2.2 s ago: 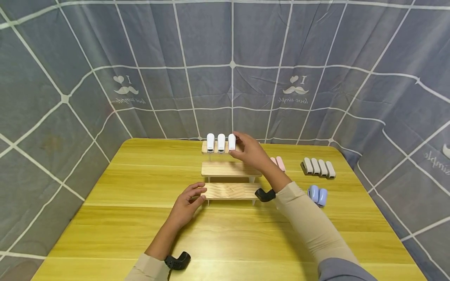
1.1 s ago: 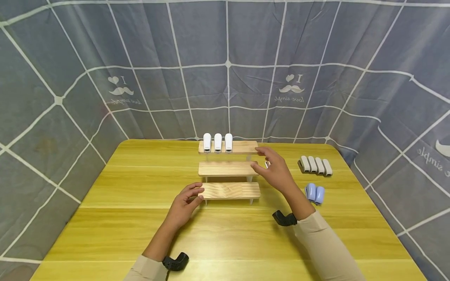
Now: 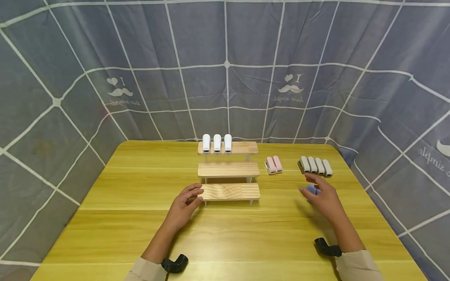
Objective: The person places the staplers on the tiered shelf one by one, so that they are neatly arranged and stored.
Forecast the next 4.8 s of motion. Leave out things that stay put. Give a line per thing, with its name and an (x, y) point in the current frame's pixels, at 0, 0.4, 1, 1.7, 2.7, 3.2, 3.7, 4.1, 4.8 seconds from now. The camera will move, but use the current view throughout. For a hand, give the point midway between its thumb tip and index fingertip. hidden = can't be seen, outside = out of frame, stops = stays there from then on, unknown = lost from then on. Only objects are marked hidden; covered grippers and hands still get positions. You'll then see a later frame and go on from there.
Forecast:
blue stapler: (320, 195) (320, 195) (320, 195) (320, 195) (323, 192) (320, 190) (315, 188) (307, 184) (293, 175)
right hand: (301, 182) (314, 186) (317, 192) (318, 195) (321, 192) (318, 188) (313, 185) (306, 182) (292, 174)

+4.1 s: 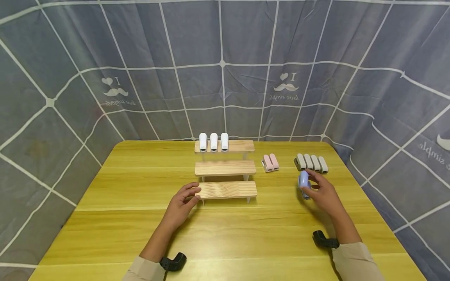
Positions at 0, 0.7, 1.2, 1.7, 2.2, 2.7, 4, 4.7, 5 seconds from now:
blue stapler: (303, 180) (289, 172) (277, 166) (267, 160) (259, 153) (247, 149) (234, 142) stops
right hand: (302, 179) (288, 171) (276, 165) (266, 159) (256, 152) (244, 148) (231, 142) (232, 142) (237, 142)

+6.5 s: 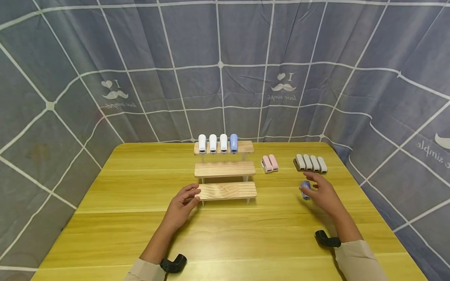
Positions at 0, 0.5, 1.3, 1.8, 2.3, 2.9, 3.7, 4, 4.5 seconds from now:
blue stapler: (306, 189) (306, 189) (306, 189) (305, 189) (305, 189) (302, 185) (293, 183) (287, 180) (278, 172)
right hand: (300, 180) (303, 185) (304, 189) (304, 189) (303, 188) (301, 186) (292, 182) (286, 179) (276, 171)

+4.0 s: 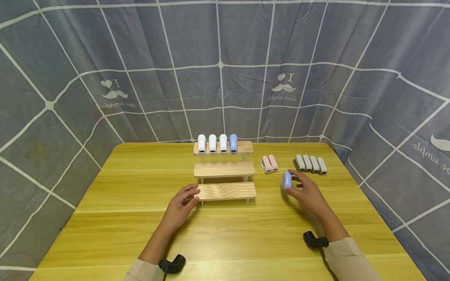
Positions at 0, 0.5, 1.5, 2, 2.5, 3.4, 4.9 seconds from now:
blue stapler: (287, 180) (278, 172) (265, 158) (259, 151) (252, 146) (243, 142) (243, 142)
right hand: (285, 180) (276, 172) (262, 158) (256, 150) (250, 146) (240, 142) (268, 155)

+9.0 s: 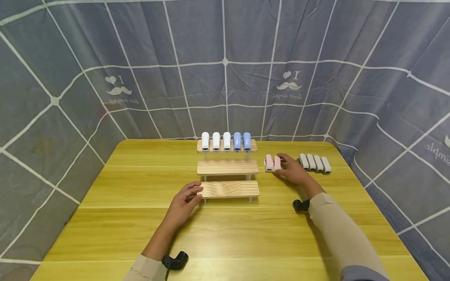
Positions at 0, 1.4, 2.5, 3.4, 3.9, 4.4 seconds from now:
pink stapler: (277, 163) (273, 162) (250, 163) (226, 165) (217, 166) (211, 165)
right hand: (274, 162) (270, 162) (246, 162) (221, 165) (212, 165) (207, 165)

